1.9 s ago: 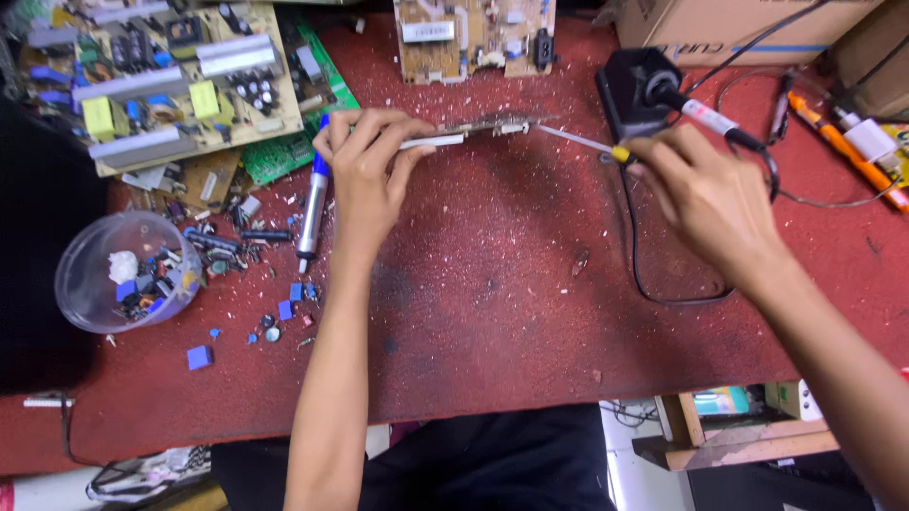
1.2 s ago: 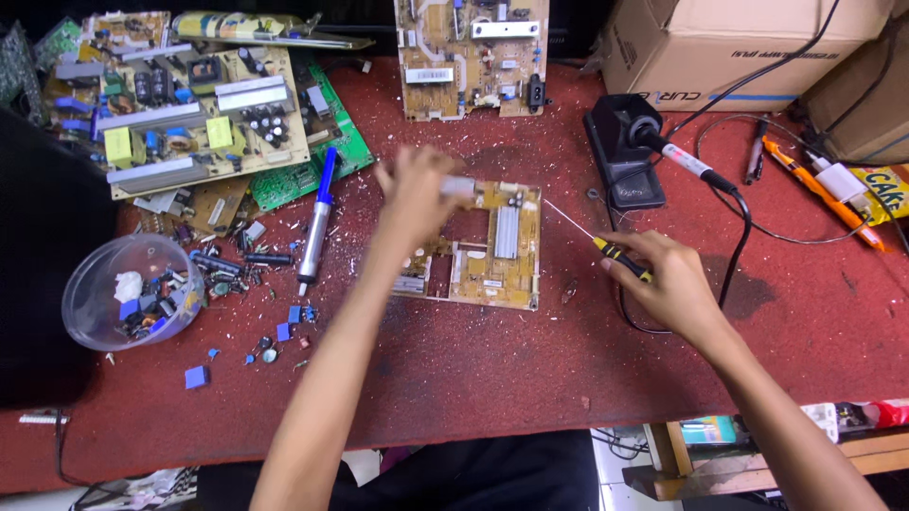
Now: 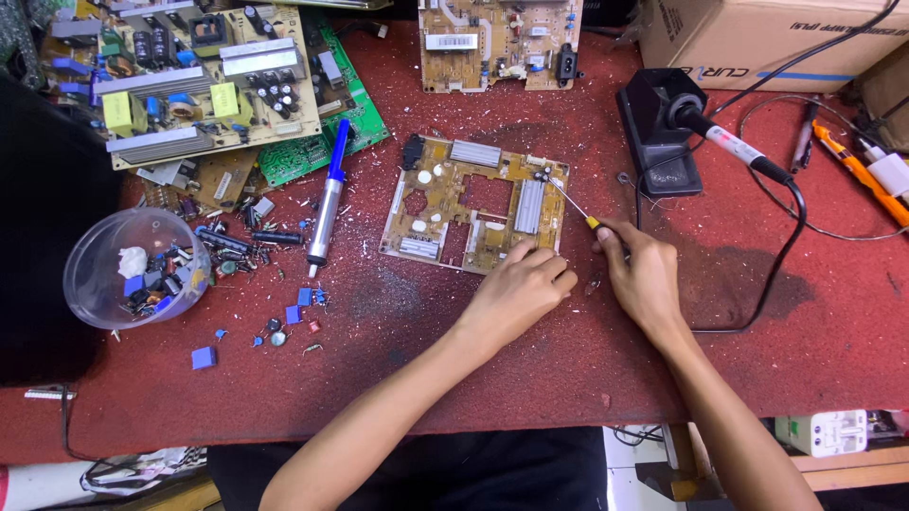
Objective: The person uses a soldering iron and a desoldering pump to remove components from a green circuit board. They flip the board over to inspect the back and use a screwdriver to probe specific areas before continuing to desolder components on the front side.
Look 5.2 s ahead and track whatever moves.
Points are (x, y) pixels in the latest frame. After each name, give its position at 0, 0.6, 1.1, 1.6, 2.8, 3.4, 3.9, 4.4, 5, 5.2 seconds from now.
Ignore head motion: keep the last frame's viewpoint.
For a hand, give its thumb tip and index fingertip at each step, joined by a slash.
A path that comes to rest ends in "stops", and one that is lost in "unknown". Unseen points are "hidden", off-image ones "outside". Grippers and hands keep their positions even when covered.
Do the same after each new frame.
green and tan circuit board with cut-outs: (476, 206) (448, 221) (449, 220) (447, 217) (434, 219) stops
yellow and black screwdriver: (596, 226) (602, 265) (601, 254) (601, 250) (585, 239) (618, 217) (588, 244) (584, 245) (592, 245) (584, 247)
left hand: (570, 292)/(568, 278) (517, 319)/(520, 297) (570, 331)/(524, 271) (557, 312)/(525, 267) (546, 305)/(517, 257) stops
right hand: (600, 231)/(592, 223) (608, 281)/(602, 264) (608, 270)/(599, 257) (608, 267)/(598, 247) (595, 247)/(584, 232) (630, 225)/(621, 206) (593, 256)/(591, 239) (591, 254)/(585, 239) (595, 255)/(596, 241) (588, 258)/(587, 244)

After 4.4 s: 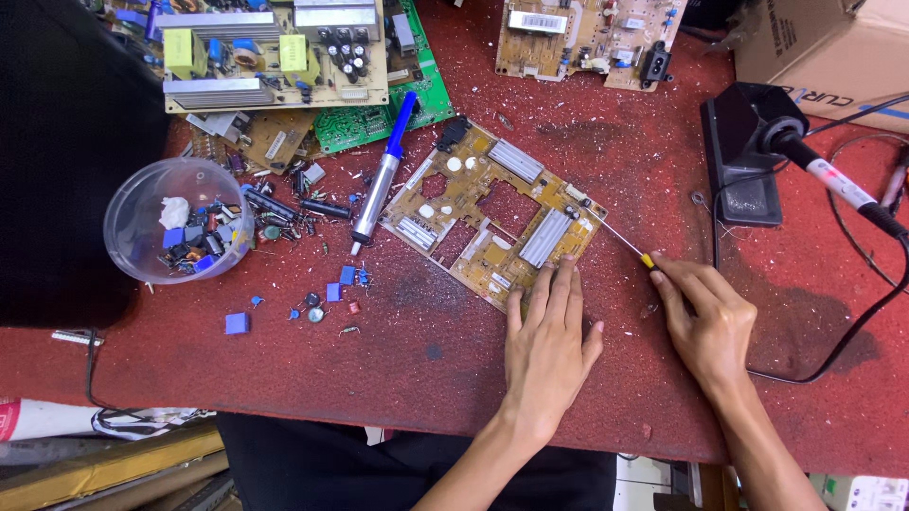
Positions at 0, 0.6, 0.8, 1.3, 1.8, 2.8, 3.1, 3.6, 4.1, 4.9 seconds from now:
green and tan circuit board with cut-outs: (491, 213) (492, 215) (491, 213) (494, 214) (491, 213) (492, 213) (497, 206) (490, 203) (479, 212) (562, 161)
yellow and black screwdriver: (650, 264) (659, 265) (649, 266) (659, 257) (642, 265) (647, 264) (644, 256) (708, 255) (730, 256) (776, 263)
left hand: (601, 322)/(575, 267) (601, 321)/(575, 268) (602, 320)/(576, 267) (604, 322)/(576, 267) (602, 322)/(575, 267) (601, 320)/(575, 267) (570, 310)/(577, 271) (555, 289)/(570, 273) (495, 178)/(521, 134) (536, 151)/(572, 93)
right hand: (657, 275)/(653, 259) (660, 277)/(663, 262) (651, 279)/(653, 264) (662, 267)/(662, 255) (646, 275)/(643, 259) (648, 278)/(651, 260) (649, 268)/(644, 257) (707, 263)/(712, 247) (726, 267)/(734, 249) (778, 275)/(793, 254)

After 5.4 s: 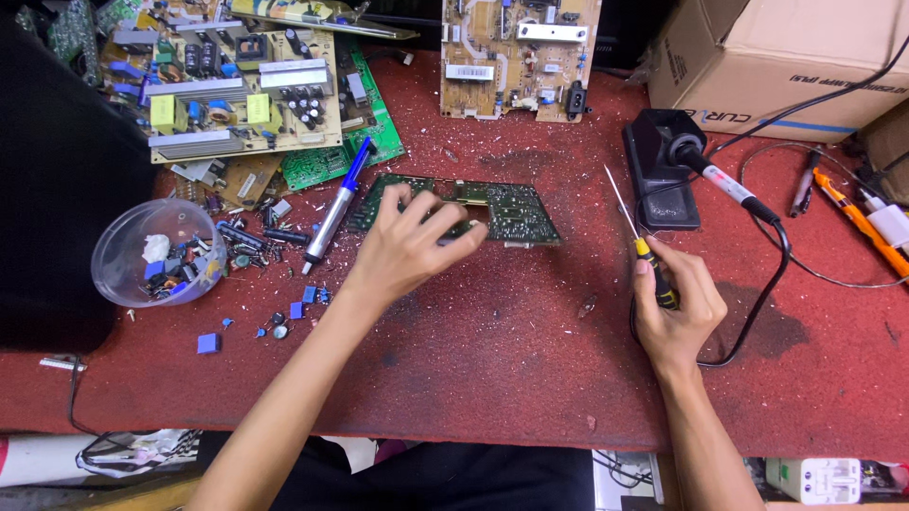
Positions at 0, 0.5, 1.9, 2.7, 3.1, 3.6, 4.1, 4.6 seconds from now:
yellow and black screwdriver: (642, 250) (628, 249) (599, 271) (606, 278) (603, 274) (596, 269) (588, 278) (584, 276)
left hand: (470, 230)/(473, 228) (473, 255)/(476, 252) (463, 207)/(471, 210) (465, 215)/(466, 216) (465, 212)/(468, 216) (469, 215)/(469, 219) (477, 235)/(474, 230) (460, 244)/(469, 241)
right hand: (642, 258)/(649, 240) (631, 259)/(634, 242) (598, 278)/(602, 272) (604, 287)/(606, 281) (603, 287)/(605, 278) (601, 284)/(600, 276) (594, 295)/(597, 290) (594, 301)/(597, 294)

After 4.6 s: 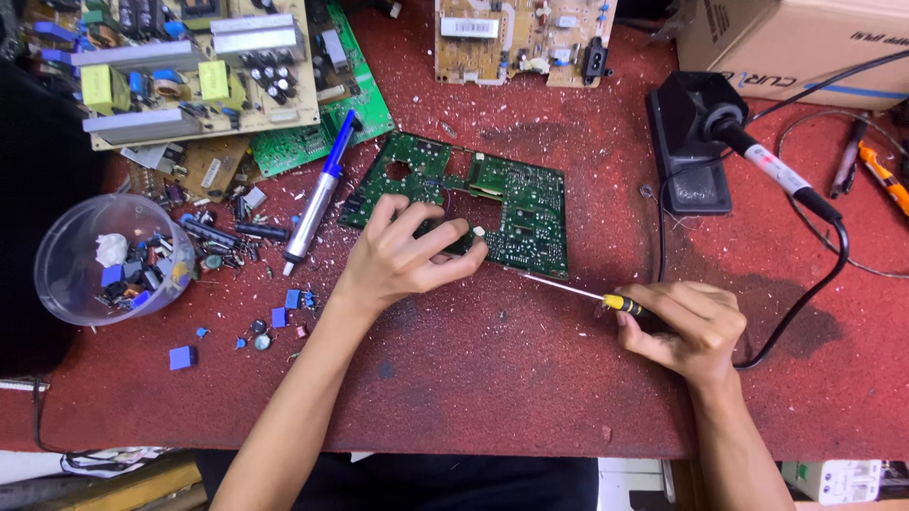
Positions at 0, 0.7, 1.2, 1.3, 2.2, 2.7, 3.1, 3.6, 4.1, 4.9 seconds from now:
green and tan circuit board with cut-outs: (457, 203) (458, 200) (447, 192) (449, 192) (441, 200) (436, 201) (439, 197) (443, 202) (453, 200) (453, 202)
yellow and black screwdriver: (616, 302) (646, 288) (618, 257) (608, 267) (570, 295) stops
left hand: (465, 258)/(474, 248) (477, 230)/(484, 240) (451, 210)/(471, 219) (449, 211)/(468, 217) (448, 219)/(468, 229) (445, 217)/(464, 232) (446, 220)/(465, 234) (467, 240)/(488, 246) (462, 259)/(494, 254) (462, 256)/(492, 254)
right hand: (618, 312)/(621, 303) (645, 288)/(651, 284) (620, 269)/(645, 248) (613, 262)/(638, 247) (547, 244)/(555, 222) (557, 232)/(550, 224) (552, 231)/(550, 232) (551, 242)/(557, 233) (550, 239)/(562, 237) (552, 246)/(561, 244)

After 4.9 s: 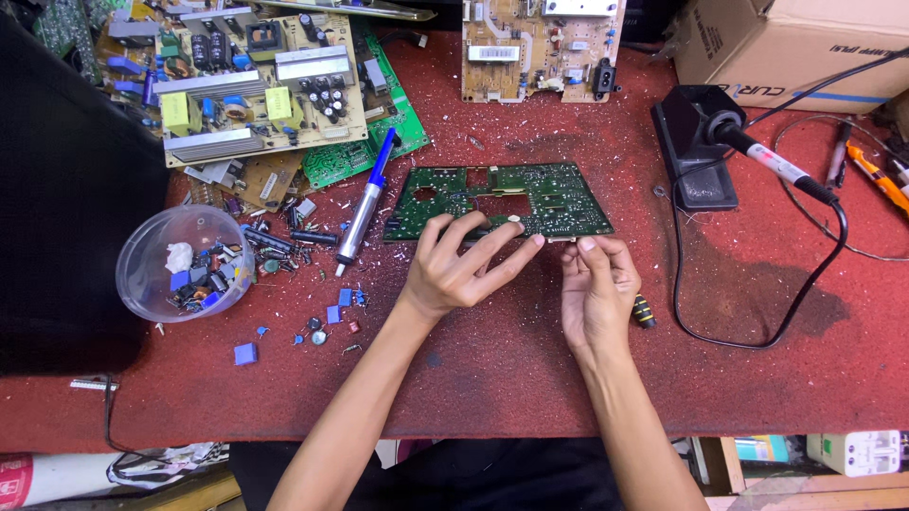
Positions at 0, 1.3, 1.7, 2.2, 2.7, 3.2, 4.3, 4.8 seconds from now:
green and tan circuit board with cut-outs: (497, 202) (491, 197) (489, 197) (487, 184) (471, 180) (465, 173) (471, 167) (471, 165)
yellow and black screwdriver: (628, 281) (628, 281) (628, 281) (628, 281) (628, 281) (628, 281) (572, 279) (561, 267)
small black capacitor: hidden hidden hidden (578, 231) (576, 252) hidden hidden hidden
left hand: (516, 244)/(542, 241) (518, 236)/(530, 235) (518, 228)/(526, 230) (517, 221)/(511, 217) (486, 216)/(480, 208) (467, 230)/(467, 209) (420, 205)/(417, 197) (422, 204)/(420, 200)
right hand: (583, 241)/(591, 239) (577, 242)/(577, 239) (579, 242)/(576, 232) (579, 246)/(580, 230) (579, 265)/(583, 245) (295, 261)/(270, 232) (564, 281)/(563, 257) (554, 268)/(554, 248)

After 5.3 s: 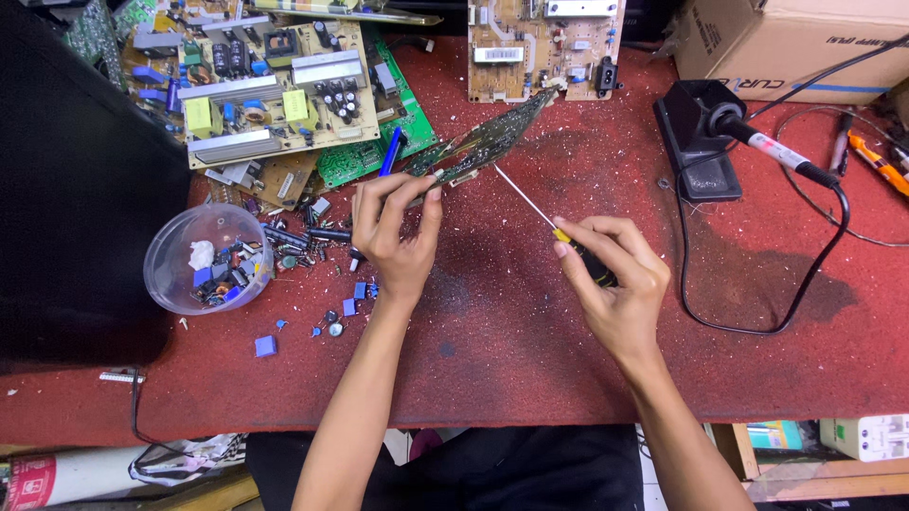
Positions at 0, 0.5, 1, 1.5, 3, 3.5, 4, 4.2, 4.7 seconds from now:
green and tan circuit board with cut-outs: (476, 145) (476, 185) (501, 207) (497, 213) (496, 208) stops
yellow and black screwdriver: (564, 238) (655, 258) (689, 277) (678, 272) (653, 314) stops
soldering iron: (773, 148) (773, 148) (773, 148) (773, 148) (852, 138) (727, 194) (729, 210) (727, 215) (716, 213)
blue and silver desoldering pump: (384, 172) (384, 172) (384, 172) (384, 172) (384, 172) (379, 187) (347, 157) (345, 167) (367, 169)
left hand: (433, 186)/(434, 179) (486, 215)/(486, 212) (526, 260)/(520, 259) (522, 279)/(518, 261) (527, 282)/(524, 240) (391, 208)/(359, 194) (353, 168)/(332, 141) (344, 171)/(338, 158) (316, 167)/(363, 178)
right hand: (559, 240)/(557, 224) (652, 262)/(656, 244) (689, 282)/(691, 264) (679, 281)/(689, 263) (903, 157)/(868, 123) (711, 188)/(723, 186) (720, 202)/(720, 206) (713, 207)/(713, 211) (702, 206)/(701, 211)

